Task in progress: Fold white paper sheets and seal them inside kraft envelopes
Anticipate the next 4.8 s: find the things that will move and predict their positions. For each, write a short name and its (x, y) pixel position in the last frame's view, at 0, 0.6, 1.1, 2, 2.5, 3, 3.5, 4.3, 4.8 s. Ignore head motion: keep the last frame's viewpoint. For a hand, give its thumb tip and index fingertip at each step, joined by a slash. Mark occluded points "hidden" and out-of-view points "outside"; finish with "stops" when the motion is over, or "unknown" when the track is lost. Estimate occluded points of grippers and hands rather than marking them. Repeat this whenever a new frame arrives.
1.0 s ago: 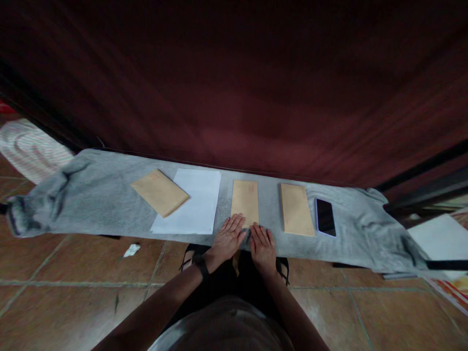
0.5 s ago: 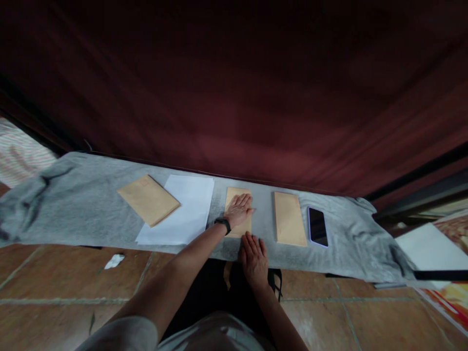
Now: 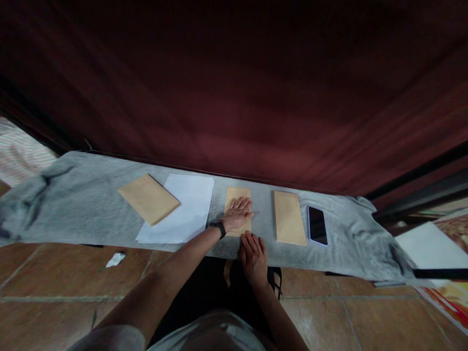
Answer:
kraft envelope: (238, 211) (238, 211) (238, 211) (238, 211) (238, 211) (239, 208) (248, 209) (239, 213) (239, 213)
left hand: (252, 214)/(252, 204) (240, 256)/(242, 235) (236, 263)/(237, 237) (230, 259)/(230, 234) (228, 246)/(228, 231) (228, 230)/(225, 215) (238, 229)/(233, 218) (235, 231)/(237, 221) (253, 210)/(254, 198)
right hand: (245, 248)/(242, 236) (244, 250)/(242, 237) (235, 251)/(237, 237) (236, 252)/(237, 236) (242, 250)/(243, 235) (239, 244)/(241, 234) (247, 231)/(244, 237) (243, 254)/(243, 239) (243, 253)/(242, 237)

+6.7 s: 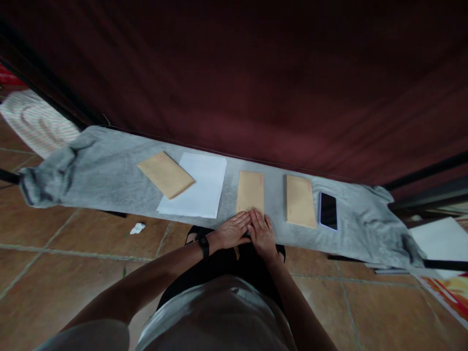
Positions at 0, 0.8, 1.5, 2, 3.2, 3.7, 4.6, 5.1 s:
kraft envelope: (250, 194) (250, 194) (250, 194) (250, 194) (250, 194) (250, 194) (251, 192) (299, 192)
left hand: (251, 242)/(254, 222) (241, 237)/(246, 219) (241, 236)/(246, 218) (241, 236)/(247, 219) (243, 235)/(245, 218) (242, 226)/(248, 218) (244, 220)/(247, 211) (236, 218)/(240, 211)
right hand: (250, 227)/(249, 213) (255, 229)/(257, 214) (252, 202)/(253, 191) (255, 189)/(259, 181) (258, 230)/(258, 219) (263, 215)/(261, 214) (256, 214)/(256, 218) (305, 214)/(304, 219)

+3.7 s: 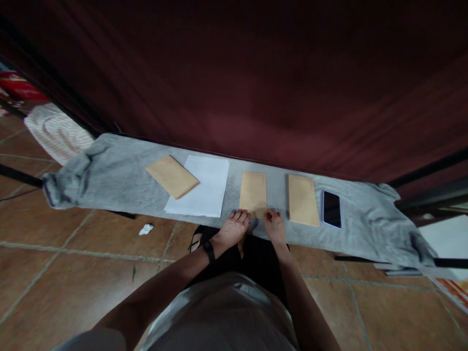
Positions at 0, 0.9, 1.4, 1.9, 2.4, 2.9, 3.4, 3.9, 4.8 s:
kraft envelope: (253, 194) (253, 192) (299, 190) (304, 198) stops
white paper sheet: (201, 186) (201, 186) (201, 186) (201, 186) (201, 186) (200, 186) (213, 188) (253, 199) (252, 197)
left hand: (245, 225)/(251, 216) (246, 219)/(250, 209) (239, 217)/(243, 210) (239, 218)/(243, 211) (237, 220)/(243, 212) (207, 216)/(214, 209) (229, 212)/(231, 211) (263, 236)/(265, 228) (248, 217)/(251, 206)
right hand: (265, 214)/(263, 212) (258, 212)/(259, 217) (306, 211)/(306, 216) (313, 216)/(312, 221) (310, 221)/(305, 225) (271, 222)/(269, 221) (268, 217)/(266, 218) (266, 218)/(267, 215) (265, 211)/(264, 202)

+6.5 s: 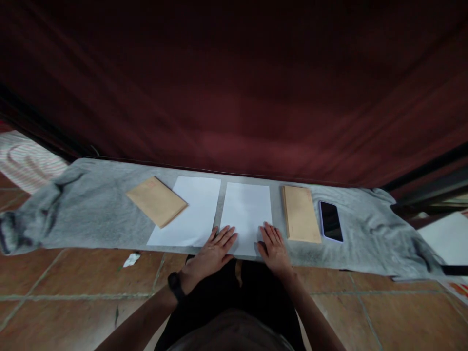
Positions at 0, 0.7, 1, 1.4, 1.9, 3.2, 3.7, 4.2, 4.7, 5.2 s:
white paper sheet: (246, 216) (245, 229) (247, 227) (247, 217) (247, 210) (245, 222) (244, 222) (242, 229) (245, 221) (246, 214)
left hand: (230, 256)/(238, 238) (225, 266)/(231, 261) (225, 241)/(226, 239) (229, 215)/(226, 223) (228, 204)/(230, 210) (232, 221)/(229, 218) (229, 223)/(227, 218) (207, 261)/(226, 249) (225, 233)/(225, 234) (225, 212)/(224, 214)
right hand: (259, 245)/(260, 229) (270, 262)/(263, 258) (270, 242)/(266, 241) (268, 219)/(266, 222) (270, 205)/(267, 211) (278, 254)/(265, 237) (273, 258)/(260, 245) (268, 263)/(260, 256) (270, 239)/(268, 239) (267, 217)/(269, 219)

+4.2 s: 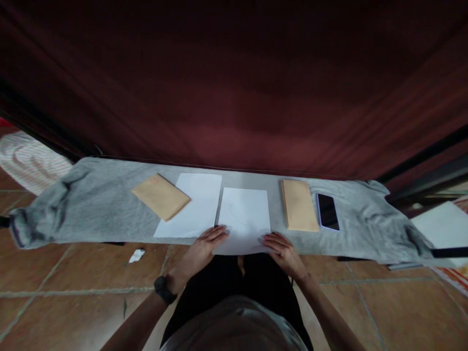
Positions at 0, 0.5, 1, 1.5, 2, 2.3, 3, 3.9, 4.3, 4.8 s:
white paper sheet: (244, 220) (246, 213) (246, 207) stops
left hand: (211, 250)/(229, 238) (227, 224)/(227, 225) (227, 204)/(226, 207) (226, 201)/(223, 202) stops
right hand: (269, 250)/(261, 244) (270, 229)/(268, 229) (267, 209)/(269, 211) (265, 204)/(271, 208) (265, 204)/(272, 205) (265, 202)/(271, 198) (258, 202)/(256, 199) (254, 206)/(258, 197) stops

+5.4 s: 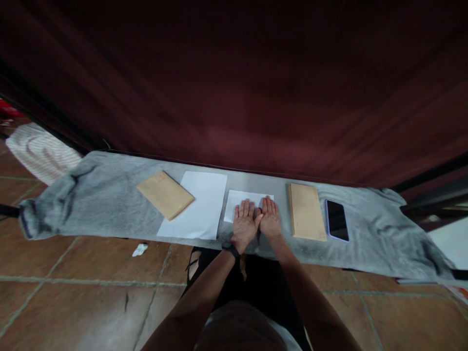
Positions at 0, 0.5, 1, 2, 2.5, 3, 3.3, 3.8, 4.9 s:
left hand: (260, 216)/(253, 204) (244, 213)/(241, 200) (242, 213)/(241, 200) (247, 232)/(244, 216) (253, 241)/(257, 227) (242, 238)/(237, 221) (246, 237)/(243, 221) (243, 230)/(239, 214) (241, 231)/(241, 220)
right hand: (260, 211)/(264, 200) (261, 209)/(264, 199) (245, 210)/(248, 199) (263, 216)/(267, 204) (255, 221)/(256, 208) (263, 236)/(270, 219) (263, 237)/(271, 220) (264, 239)/(267, 222) (265, 231)/(266, 219)

